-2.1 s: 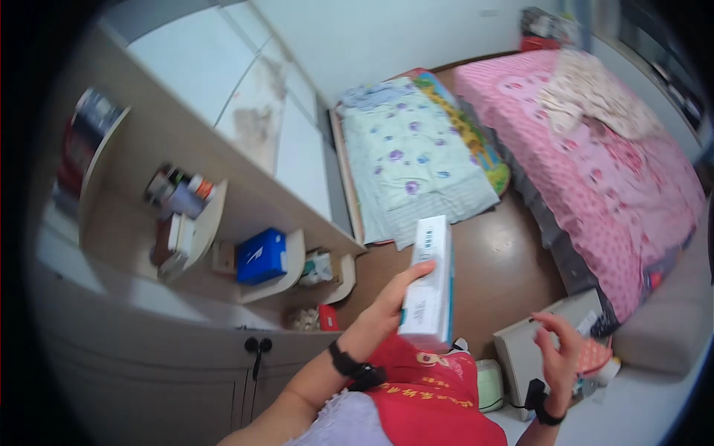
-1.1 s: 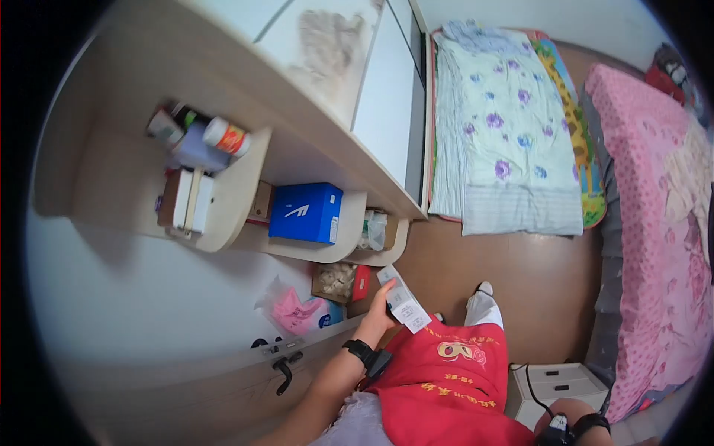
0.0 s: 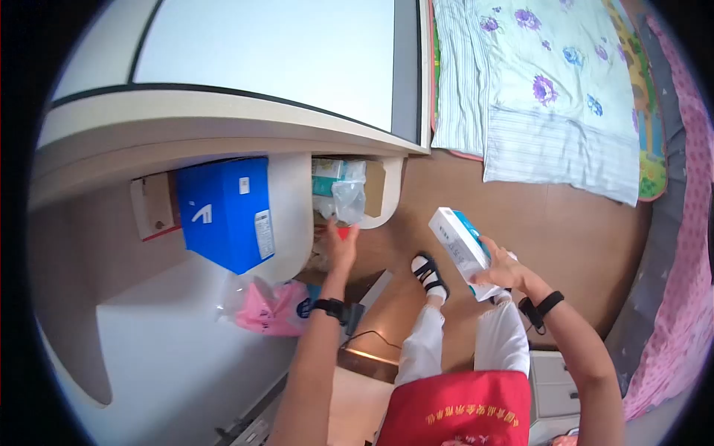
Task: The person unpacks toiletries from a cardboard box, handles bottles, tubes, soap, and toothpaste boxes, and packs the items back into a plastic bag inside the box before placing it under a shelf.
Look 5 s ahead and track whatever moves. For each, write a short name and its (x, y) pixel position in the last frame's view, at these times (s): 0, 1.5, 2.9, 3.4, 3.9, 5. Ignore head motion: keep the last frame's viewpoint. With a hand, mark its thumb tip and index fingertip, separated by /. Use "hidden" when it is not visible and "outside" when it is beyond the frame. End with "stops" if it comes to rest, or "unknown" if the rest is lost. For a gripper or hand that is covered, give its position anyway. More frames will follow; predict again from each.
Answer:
white and teal toothpaste box: (466, 253) (466, 225) stops
large shiny teal toothpaste pack: (332, 178) (332, 178) (455, 237) (456, 218) (454, 219) (499, 193)
brown cardboard box: (351, 192) (351, 192) (444, 239) (452, 224) stops
white plastic bag: (347, 201) (347, 201) (438, 258) (444, 242) (444, 242) (453, 225)
left hand: (357, 224)/(334, 218) (393, 217)/(386, 198) (408, 232)/(404, 224) (408, 202)/(403, 195) (436, 218)/(432, 212) (466, 259)/(462, 248)
right hand: (473, 282)/(482, 236) (392, 186)/(394, 188) (484, 243)/(472, 227) (496, 219)/(492, 210) (469, 234)/(472, 210) (508, 192)/(507, 176)

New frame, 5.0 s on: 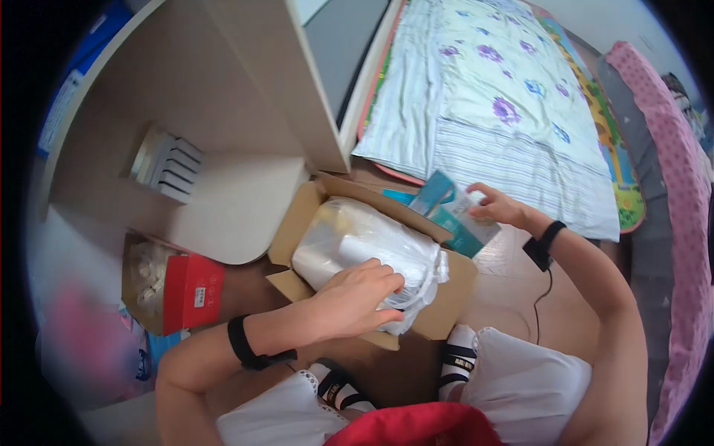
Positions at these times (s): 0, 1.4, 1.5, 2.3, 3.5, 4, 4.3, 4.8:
clear bottle with pink pump: hidden (393, 284) (393, 284) (393, 284) (393, 284) (384, 275) (407, 264) (436, 197)
slim white tube bottle: hidden (394, 261) (394, 261) (375, 257) hidden hidden hidden hidden
left hand: (401, 315)/(391, 293) (309, 221)/(331, 230) (316, 223)/(335, 230) (325, 219)/(344, 229) (375, 286)/(387, 246) (358, 280)/(355, 263) (331, 272)/(321, 270) (341, 254)/(337, 258)
right hand: (469, 212)/(465, 193) (466, 256)/(460, 254) (473, 266)/(468, 264) (406, 289)/(401, 254) (403, 286)/(390, 271) (393, 306)/(397, 269) (402, 265)/(426, 252) (437, 151)/(428, 161)

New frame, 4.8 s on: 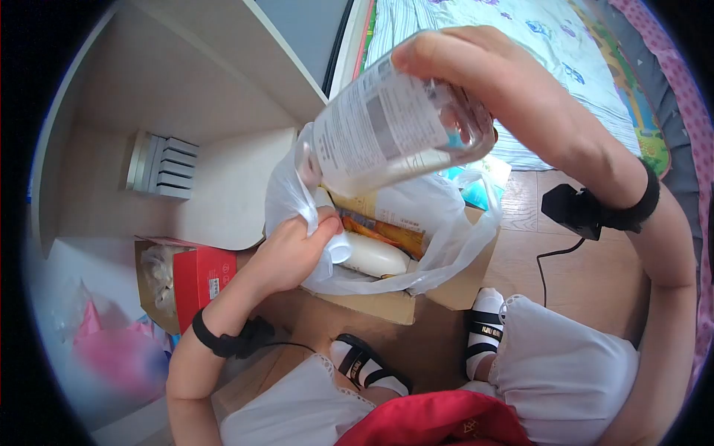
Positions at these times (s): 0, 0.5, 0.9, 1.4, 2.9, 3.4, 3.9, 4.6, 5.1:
white plastic bag: (383, 223) (377, 230) (378, 227) (378, 227) (349, 216) (366, 213) (369, 210) (383, 216) (390, 226)
clear bottle with pink pump: (393, 125) (387, 167) (367, 90) (265, 143) (214, 158) (229, 170) stops
left hand: (333, 224)/(334, 229) (344, 249)/(327, 260) (290, 172)/(289, 205) (306, 179)/(310, 138) (225, 160)/(214, 139) (244, 181)/(226, 182) (395, 276)/(410, 264) (397, 279)/(409, 265) (387, 279)/(401, 260)
right hand: (404, 73)/(405, 94) (396, 127)/(425, 143) (484, 22)/(440, 33) (374, 230)/(355, 168) (410, 272)/(414, 254) (417, 270)/(421, 262) (453, 323)/(440, 297) (469, 320)/(464, 312) (473, 314)/(469, 308)

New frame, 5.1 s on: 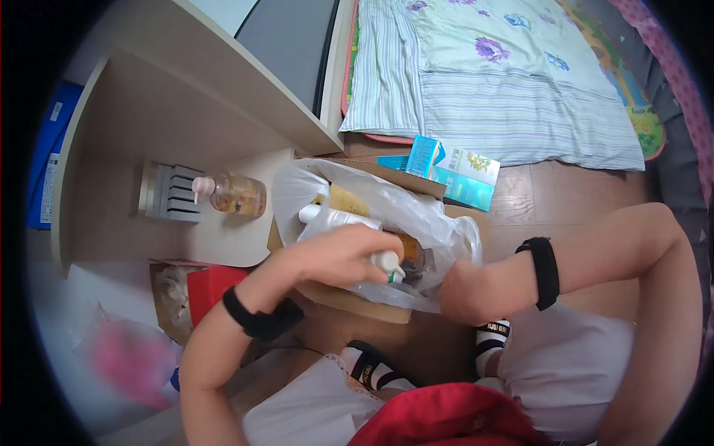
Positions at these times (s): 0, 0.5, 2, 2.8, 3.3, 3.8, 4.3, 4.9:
white plastic bag: (379, 232) (361, 229) (346, 227) (346, 227) (346, 227) (346, 227) (346, 227) (353, 236)
white pump shampoo bottle: (359, 256) (333, 252) (251, 273) (234, 260) (181, 240) (203, 229) (174, 238) (174, 238)
left hand: (379, 281)/(392, 262) (304, 231)/(311, 224) (267, 186)/(280, 174) (214, 186)/(222, 175) (141, 217)/(139, 221) (188, 213)/(174, 218) (248, 209)/(225, 198) (343, 279)/(319, 273)
right hand: (469, 310)/(466, 305) (419, 296)/(419, 285) (364, 332)/(335, 282) (350, 318)/(322, 268) (381, 268)/(376, 252) (423, 246)/(416, 242) (397, 224)/(389, 211) (392, 247)/(392, 215)

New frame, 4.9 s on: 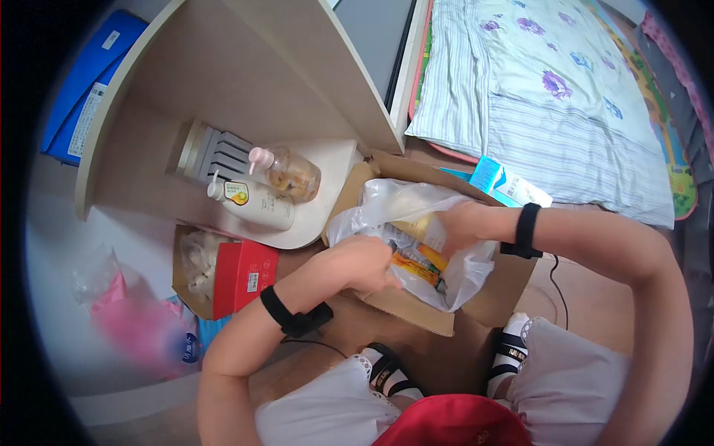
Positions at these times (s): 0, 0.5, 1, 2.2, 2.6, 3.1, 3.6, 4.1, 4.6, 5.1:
white plastic bag: (415, 242) (417, 248) (446, 266) (446, 266) (446, 266) (446, 266) (446, 266) (408, 243) (396, 257) (404, 249)
yellow pump bottle: (422, 221) (412, 231) (394, 259) (285, 130) (293, 131) (309, 129) (302, 128) stops
yellow sulfur soap packet: hidden hidden hidden (442, 242) (442, 242) (442, 242) (442, 242) (431, 238) (435, 230) (409, 234)
left hand: (395, 282)/(370, 271) (377, 236)/(368, 206) (336, 273)/(383, 197) (225, 89)/(234, 87) (259, 93)/(247, 93) (283, 106)/(268, 105) (414, 283)/(417, 264) (383, 286)/(389, 281) (342, 323)/(351, 324) (380, 293)/(376, 272)
right hand: (445, 260)/(449, 228) (438, 270)/(433, 247) (448, 290)/(406, 226) (329, 191)/(329, 108) (406, 181)/(402, 157) (449, 296)/(444, 281) (475, 282)/(476, 278) (454, 261)/(456, 244) (463, 248)/(454, 232) (436, 235)/(428, 239)

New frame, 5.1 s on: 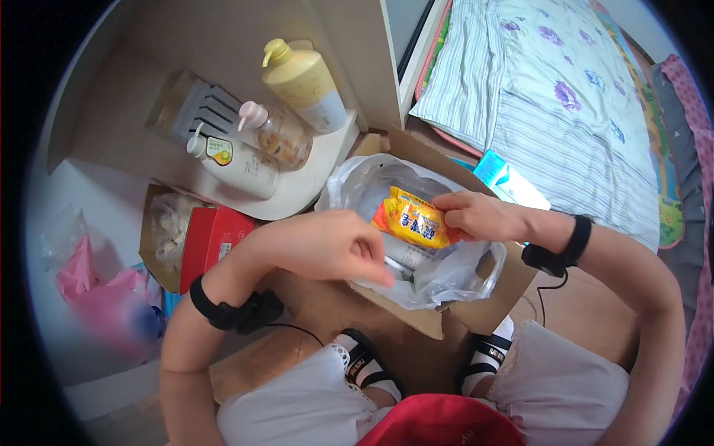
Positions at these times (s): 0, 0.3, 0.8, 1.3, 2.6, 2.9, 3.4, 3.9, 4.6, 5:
left hand: (382, 284)/(375, 259) (407, 219)/(405, 191) (405, 229)/(415, 208) (385, 198)/(383, 195) (378, 196)/(381, 189) (376, 192)/(379, 189) (378, 191)/(380, 188) (377, 192)/(378, 189) (375, 196)/(379, 197) (382, 200)/(385, 199)
right hand: (442, 224)/(430, 227) (436, 236)/(415, 228) (444, 211)/(430, 205) (445, 200)/(437, 195) (447, 204)/(439, 209) (446, 202)/(439, 207) (445, 208)/(443, 213) (443, 208)/(437, 211) (439, 229)/(431, 215) (436, 250)/(426, 224)

